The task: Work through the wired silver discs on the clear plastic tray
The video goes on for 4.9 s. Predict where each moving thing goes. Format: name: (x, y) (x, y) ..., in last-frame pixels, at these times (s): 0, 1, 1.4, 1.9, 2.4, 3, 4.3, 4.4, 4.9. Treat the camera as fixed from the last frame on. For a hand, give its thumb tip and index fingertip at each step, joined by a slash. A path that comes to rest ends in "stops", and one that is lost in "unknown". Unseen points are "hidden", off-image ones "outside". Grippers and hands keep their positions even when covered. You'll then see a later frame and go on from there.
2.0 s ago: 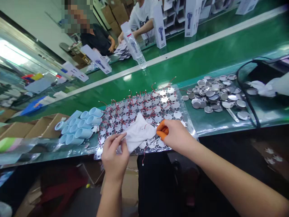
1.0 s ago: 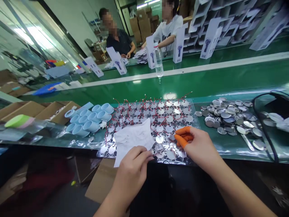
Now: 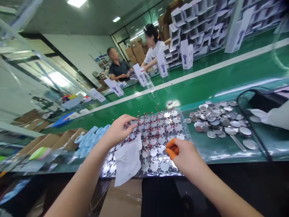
white cloth: (128, 159) (93, 156) (94, 159) stops
wired silver disc: hidden hidden (141, 170) (143, 162) (141, 165) (143, 162) (149, 160) stops
small metal blade: hidden (163, 151) hidden hidden hidden hidden (156, 156) stops
left hand: (136, 125)/(137, 121) (97, 167)/(101, 164) (138, 183)/(143, 171) (140, 154)/(143, 158) (142, 155)/(144, 162) (150, 160)/(143, 150) (152, 164)/(153, 154) stops
right hand: (169, 151)/(167, 151) (166, 151)/(165, 149) (173, 143)/(174, 140) (175, 141)/(175, 139) (172, 145)/(172, 142) (164, 151)/(164, 149) (160, 156)/(159, 153) stops

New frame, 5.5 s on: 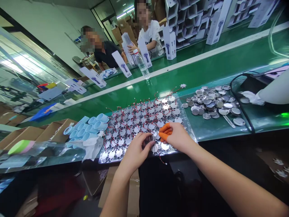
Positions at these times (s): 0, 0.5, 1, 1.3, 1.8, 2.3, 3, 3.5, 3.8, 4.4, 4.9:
wired silver disc: (183, 86) (183, 86) (183, 86) (183, 86) (183, 86) (183, 86) (183, 86) (197, 74) (190, 74) stops
wired silver disc: (149, 140) hidden hidden hidden (168, 160) (153, 122) (173, 82) (157, 77) (156, 79) (156, 82) (159, 90)
round metal cap: (149, 139) (137, 127) (218, 88) hidden hidden hidden hidden hidden hidden hidden hidden
left hand: (153, 141)/(154, 136) (130, 127)/(140, 124) (221, 93)/(227, 80) (172, 115)/(179, 108) (162, 157)/(166, 157) (141, 117)/(139, 118) (167, 91)/(167, 88) (180, 82)/(178, 82) (166, 80)/(165, 79) (151, 83)/(149, 82) (163, 127)/(169, 119)
right hand: (160, 135)/(161, 133) (162, 130)/(163, 128) (170, 126)/(170, 123) (175, 118)/(175, 115) (172, 117)/(174, 115) (176, 114)/(178, 113) (180, 111)/(180, 111) (188, 103)/(189, 107) (186, 104)/(186, 107) (185, 104)/(186, 107) (187, 105)/(190, 105)

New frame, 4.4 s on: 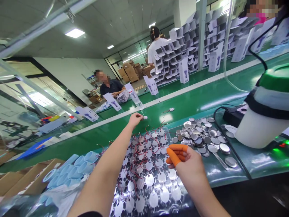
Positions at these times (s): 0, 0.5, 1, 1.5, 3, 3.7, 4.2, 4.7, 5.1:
wired silver disc: (145, 118) (143, 134) stops
wired silver disc: hidden hidden (133, 187) (127, 194) (128, 203) (132, 201) (132, 201) (132, 201) (131, 204)
left hand: (143, 116)/(142, 115) (148, 175)/(155, 164) (129, 194)/(135, 194) (127, 206)/(135, 186) (133, 208)/(134, 194) (135, 206)/(135, 194) (135, 206)/(135, 194) (135, 205)/(135, 194) (133, 211)/(136, 193)
right hand: (167, 149)/(171, 149) (169, 148)/(174, 146) (160, 161)/(165, 158) (147, 180)/(151, 175) (140, 198)/(142, 192) stops

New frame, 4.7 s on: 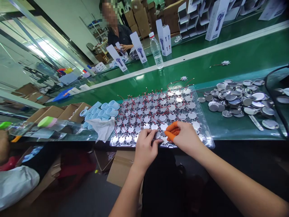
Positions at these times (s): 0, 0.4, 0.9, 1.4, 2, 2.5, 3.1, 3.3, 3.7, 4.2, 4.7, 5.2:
wired silver disc: (157, 136) (157, 137) (155, 140) (155, 141) (156, 142) (151, 133) (150, 132) (151, 132) (152, 131) (153, 131) (155, 130) (156, 129)
left hand: (159, 138)/(159, 132) (159, 141)/(161, 131) (157, 140)/(159, 133) (158, 140)/(159, 133) (158, 140)/(159, 132) (155, 135)/(159, 127) (154, 134)/(156, 127) (155, 134)/(158, 127) (156, 134)/(158, 127) (157, 135)/(158, 127) (157, 134)/(158, 127) (155, 132)/(158, 126)
right hand: (167, 134)/(167, 132) (166, 134)/(167, 132) (171, 132)/(171, 129) (171, 133)/(172, 131) (166, 137)/(168, 134) (168, 130)/(170, 127) (161, 129)/(163, 127) (162, 130)/(164, 128) (162, 129)/(165, 128) (163, 131)/(164, 128) (164, 130)/(164, 127) (164, 129)/(164, 128)

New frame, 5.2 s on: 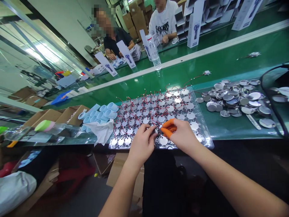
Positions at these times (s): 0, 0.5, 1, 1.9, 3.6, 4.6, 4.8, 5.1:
wired silver disc: (155, 131) (151, 130) (151, 132) (151, 130) hidden (144, 112) (162, 80) (178, 78)
round metal cap: hidden (149, 129) (151, 131) (150, 129) (222, 86) hidden hidden hidden
left hand: (154, 133)/(157, 127) (152, 133)/(151, 123) (153, 133)/(155, 129) (153, 132)/(153, 127) (225, 90)/(233, 81) (148, 114)/(145, 107) (162, 86)/(159, 82) (178, 80)/(176, 76)
right hand: (163, 130)/(163, 129) (161, 127)/(163, 126) (159, 127)/(162, 125) (161, 128)/(164, 125) (178, 119)/(178, 115) (186, 108)/(188, 107) (188, 108)/(190, 107) (195, 100)/(198, 100)

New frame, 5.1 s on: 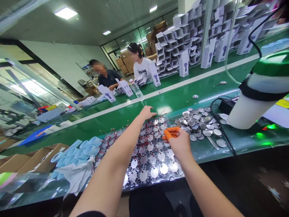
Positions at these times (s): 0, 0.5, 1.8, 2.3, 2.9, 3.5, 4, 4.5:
wired silver disc: (153, 113) (153, 121) stops
left hand: (156, 112)/(154, 109) (167, 140)/(171, 132) (138, 176)/(141, 166) (138, 176)/(142, 166) (138, 174)/(141, 165) (138, 174)/(138, 163) (137, 175)/(137, 167) (139, 177)/(143, 171)
right hand: (164, 132)/(168, 131) (176, 123)/(181, 123) (148, 166)/(147, 163) (149, 167)/(148, 166) (146, 167)/(145, 165) (143, 165)/(145, 162) (144, 166)/(146, 162) (147, 168)/(148, 163)

